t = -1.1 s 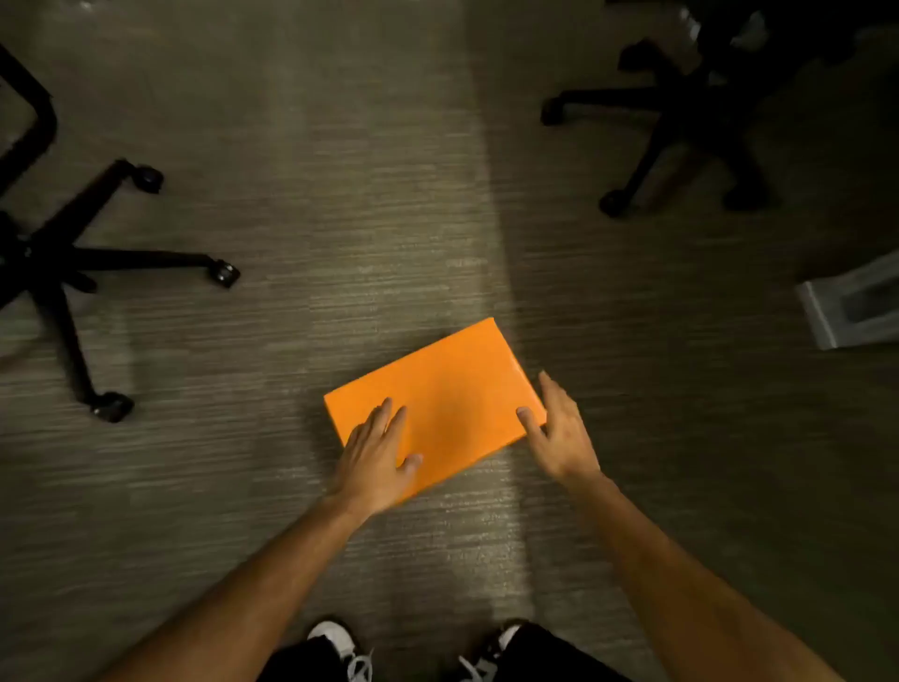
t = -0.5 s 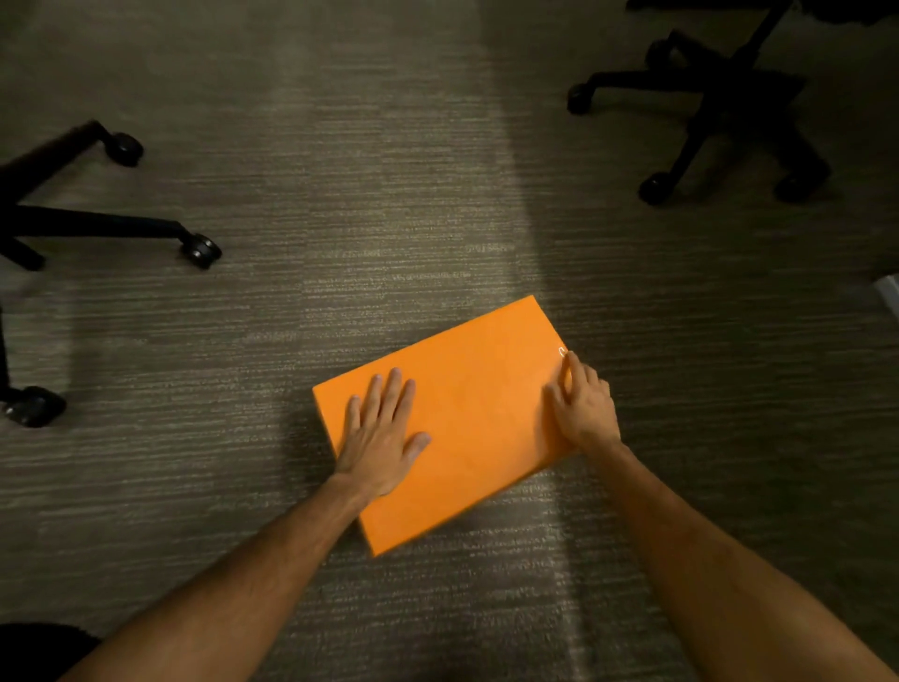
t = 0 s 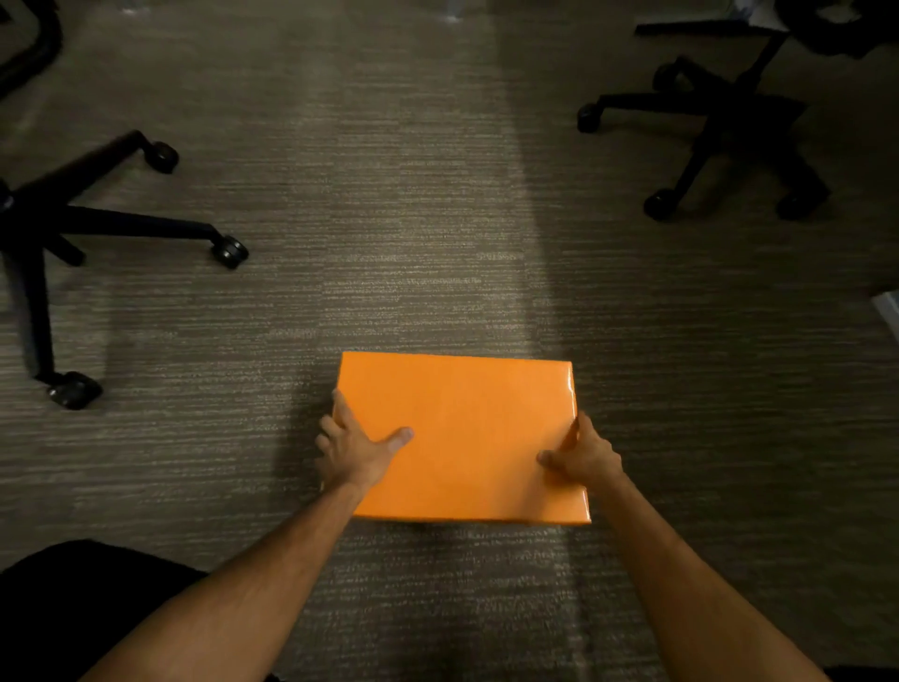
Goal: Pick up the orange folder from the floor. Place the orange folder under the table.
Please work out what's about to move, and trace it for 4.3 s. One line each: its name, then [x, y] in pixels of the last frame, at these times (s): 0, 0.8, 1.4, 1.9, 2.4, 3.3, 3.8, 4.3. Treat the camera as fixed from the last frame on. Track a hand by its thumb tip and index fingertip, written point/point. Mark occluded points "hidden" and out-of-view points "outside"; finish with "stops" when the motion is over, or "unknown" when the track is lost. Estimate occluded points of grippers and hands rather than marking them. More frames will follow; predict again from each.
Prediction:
orange box-like folder: [459, 437] [461, 440] [475, 424] [569, 337] hidden outside outside outside
left hand: [413, 429]/[335, 390] [418, 413]/[331, 403] [437, 417]/[410, 414] [484, 346]/[442, 345] unknown
right hand: [538, 464]/[576, 427] [536, 443]/[565, 418] [512, 479]/[540, 461] [650, 464]/[665, 434] unknown

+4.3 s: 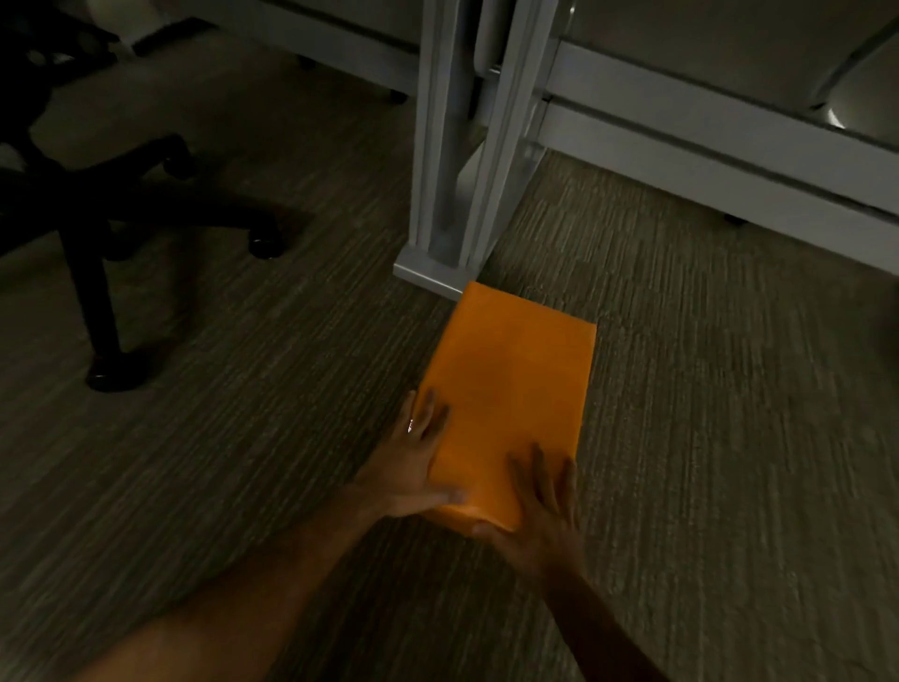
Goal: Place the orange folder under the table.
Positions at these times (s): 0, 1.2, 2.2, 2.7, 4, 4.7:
orange box-like folder: [508, 402] [544, 342] [547, 336] [545, 334] [525, 315] [528, 322]
left hand: [472, 494]/[450, 400] [517, 366]/[477, 315] [506, 343]/[485, 326] [499, 353]/[483, 332] [480, 330]/[468, 322] [486, 352]/[478, 324]
right hand: [475, 524]/[519, 454] [548, 395]/[566, 357] [579, 377]/[614, 365] [571, 370]/[598, 361] [546, 354]/[550, 332] [548, 356]/[552, 339]

